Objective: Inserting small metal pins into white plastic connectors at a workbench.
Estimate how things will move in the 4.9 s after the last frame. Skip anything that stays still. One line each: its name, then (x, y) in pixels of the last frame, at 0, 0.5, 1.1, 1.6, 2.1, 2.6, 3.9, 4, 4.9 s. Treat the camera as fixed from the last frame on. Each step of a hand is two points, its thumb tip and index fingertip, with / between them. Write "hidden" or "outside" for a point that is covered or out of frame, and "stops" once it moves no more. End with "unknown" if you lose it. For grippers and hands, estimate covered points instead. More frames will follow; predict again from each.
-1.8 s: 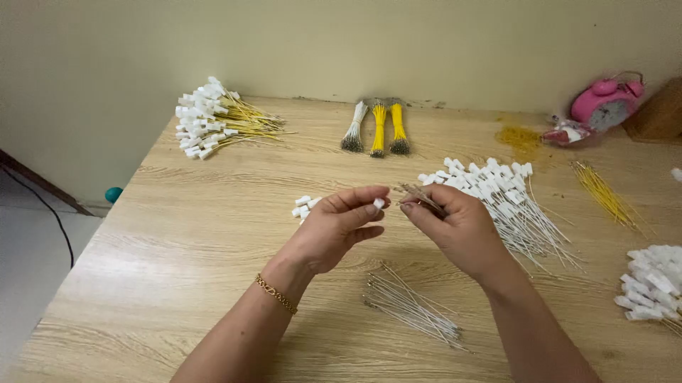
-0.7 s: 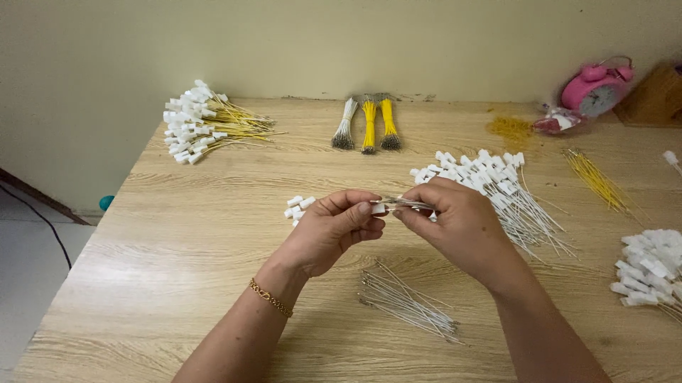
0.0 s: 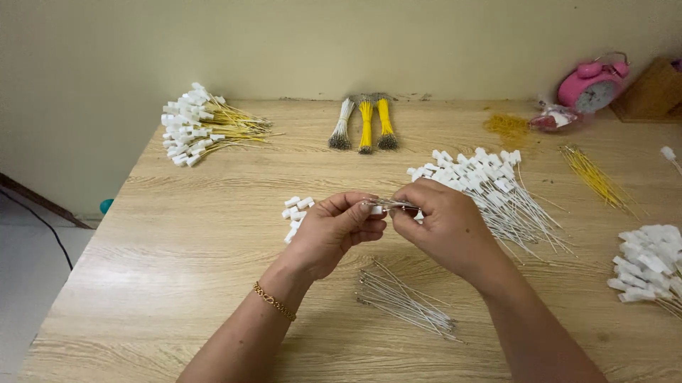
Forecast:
bunch of white wires with metal pins: (392, 203) (394, 202) (486, 139) (404, 195) (416, 190) (416, 195) (412, 200) (409, 198) (403, 198)
white plastic connector: (375, 210) (376, 208) (404, 204) hidden hidden hidden hidden hidden hidden
left hand: (364, 203)/(372, 200) (364, 200)/(371, 198) (393, 202)/(400, 204) (333, 155)/(368, 143) (298, 188)/(300, 181) (306, 205)/(303, 200) (357, 189)/(378, 192) (357, 188)/(379, 192) (353, 186)/(371, 188)
right hand: (393, 212)/(391, 211) (398, 213)/(396, 210) (483, 151)/(472, 153) (410, 200)/(413, 220) (410, 199)/(406, 200) (405, 209)/(402, 210) (399, 212)/(398, 211) stops

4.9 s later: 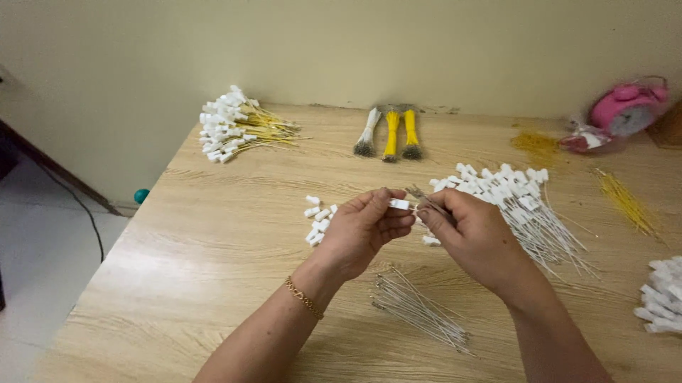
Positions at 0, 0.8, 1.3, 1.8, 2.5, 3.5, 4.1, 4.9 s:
bunch of white wires with metal pins: (433, 205) (463, 201) (487, 172) (465, 190) (452, 201) (467, 200) (480, 183) (455, 196)
left hand: (382, 190)/(399, 193) (346, 182)/(348, 169) (311, 209)/(322, 200) (359, 190)/(363, 172) (405, 187)/(406, 194) (410, 192)/(407, 169) (345, 207)/(335, 199) (416, 201)/(421, 199)
right hand: (427, 216)/(424, 215) (462, 209)/(464, 223) (489, 180)/(480, 182) (447, 205)/(442, 201) (432, 211)/(438, 210) (460, 204)/(457, 217) (474, 190)/(468, 197) (439, 208)/(436, 208)

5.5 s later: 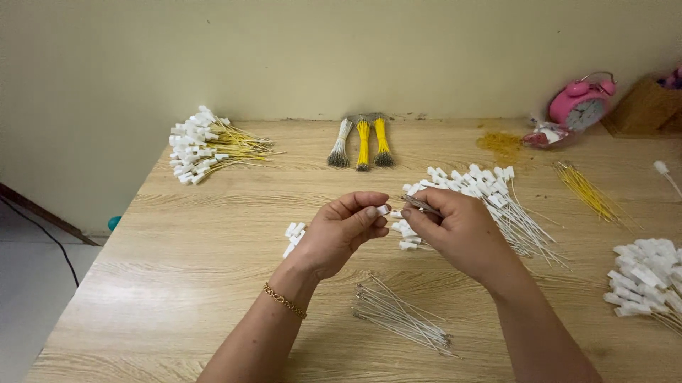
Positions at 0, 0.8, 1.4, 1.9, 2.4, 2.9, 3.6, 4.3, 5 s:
bunch of white wires with metal pins: (421, 205) (416, 210) (439, 203) (457, 181) (408, 207) (411, 214) (426, 206) (420, 211) (506, 165)
white plastic connector: hidden hidden hidden hidden hidden (388, 216) (381, 211) (388, 213) (400, 207)
left hand: (371, 211)/(381, 196) (373, 204)/(382, 202) (346, 207)/(343, 186) (320, 224)/(308, 213) (347, 220)/(347, 209) (383, 214)/(387, 210) (372, 202)/(378, 203) (376, 204)/(380, 207) (389, 198)/(390, 203)
right hand: (409, 217)/(406, 222) (408, 218)/(404, 219) (437, 205)/(438, 220) (457, 189)/(456, 191) (404, 218)/(402, 217) (401, 225)/(401, 224) (412, 220)/(408, 216) (408, 219)/(403, 222) (498, 167)/(483, 172)

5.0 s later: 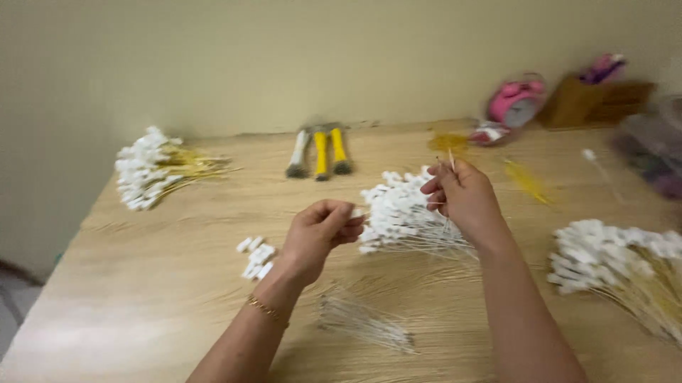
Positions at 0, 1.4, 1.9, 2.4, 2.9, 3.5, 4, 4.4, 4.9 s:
bunch of white wires with metal pins: (450, 165) (438, 148) (362, 207) (363, 210) (362, 216) (379, 212) (392, 204) (382, 214) (378, 212)
white plastic connector: hidden hidden hidden hidden hidden (316, 220) (344, 203) (346, 205) (347, 207)
left hand: (345, 206)/(347, 210) (391, 253)/(394, 247) (363, 233)/(347, 203) (318, 203)/(315, 174) (301, 242)/(290, 236) (314, 229)/(312, 222) (327, 197)/(339, 195) (331, 200)/(344, 198) (332, 202)/(343, 202)
right hand: (443, 167)/(430, 173) (431, 148)/(417, 148) (358, 213)/(355, 225) (358, 219)/(364, 242) (359, 226)/(351, 218) (366, 223)/(362, 216) (376, 215)/(372, 207) (369, 221)/(365, 213) (371, 221)/(365, 215)

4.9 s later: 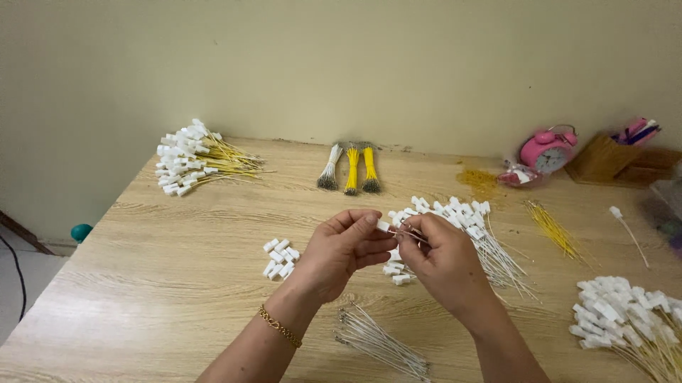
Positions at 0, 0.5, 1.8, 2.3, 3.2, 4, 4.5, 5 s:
bunch of white wires with metal pins: (412, 235) (409, 237) (424, 225) (428, 241) (419, 237) (411, 242) (450, 226) (441, 214)
white plastic connector: hidden hidden (299, 212) (377, 233) (379, 233) (383, 239) hidden hidden
left hand: (370, 218)/(378, 220) (376, 223)/(379, 220) (296, 228)/(289, 218) (375, 243)/(380, 224) (375, 239)/(380, 224) (382, 244)/(383, 230) (292, 238)/(287, 221) (289, 252)/(289, 248)
right hand: (404, 242)/(399, 236) (402, 246)/(401, 240) (419, 232)/(416, 233) (409, 249)/(405, 245) (411, 245)/(403, 245) (398, 249)/(398, 254) (448, 233)/(453, 245) (442, 220)/(442, 212)

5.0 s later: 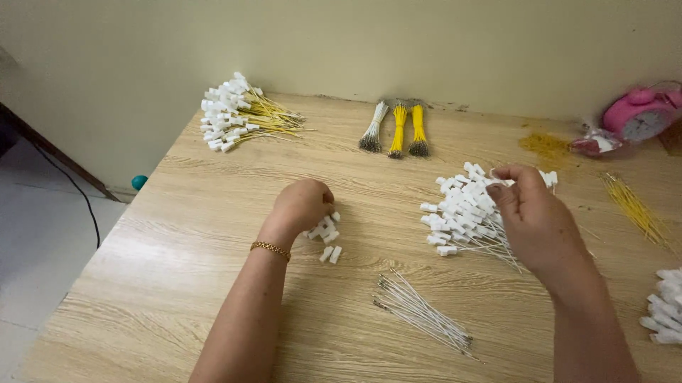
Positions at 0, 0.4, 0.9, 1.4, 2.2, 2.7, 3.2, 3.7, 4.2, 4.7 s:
bunch of white wires with metal pins: (498, 179) (465, 199) (460, 211) (473, 199) (468, 197) (466, 204) (452, 202) (500, 190) (453, 210) (454, 209)
white plastic connector: hidden (347, 181) (433, 204) (415, 185) (429, 197) (430, 202) (436, 200) hidden hidden hidden
white plastic connector: hidden hidden hidden hidden hidden hidden hidden hidden (373, 198) (437, 209)
left hand: (328, 210)/(329, 206) (347, 188)/(344, 184) (431, 197)/(434, 198) (407, 176)/(418, 167) (424, 200)/(435, 187) (421, 197)/(427, 192) (425, 198)/(428, 190) (342, 213)/(342, 201) (370, 212)/(381, 196) (431, 211)/(434, 199)
right hand: (499, 186)/(499, 177) (461, 208)/(457, 203) (447, 212)/(442, 212) (456, 204)/(451, 201) (453, 204)/(450, 207) (458, 210)/(447, 211) (448, 213)/(443, 211) (501, 193)/(505, 210) (453, 222)/(451, 218) (456, 218)/(449, 213)

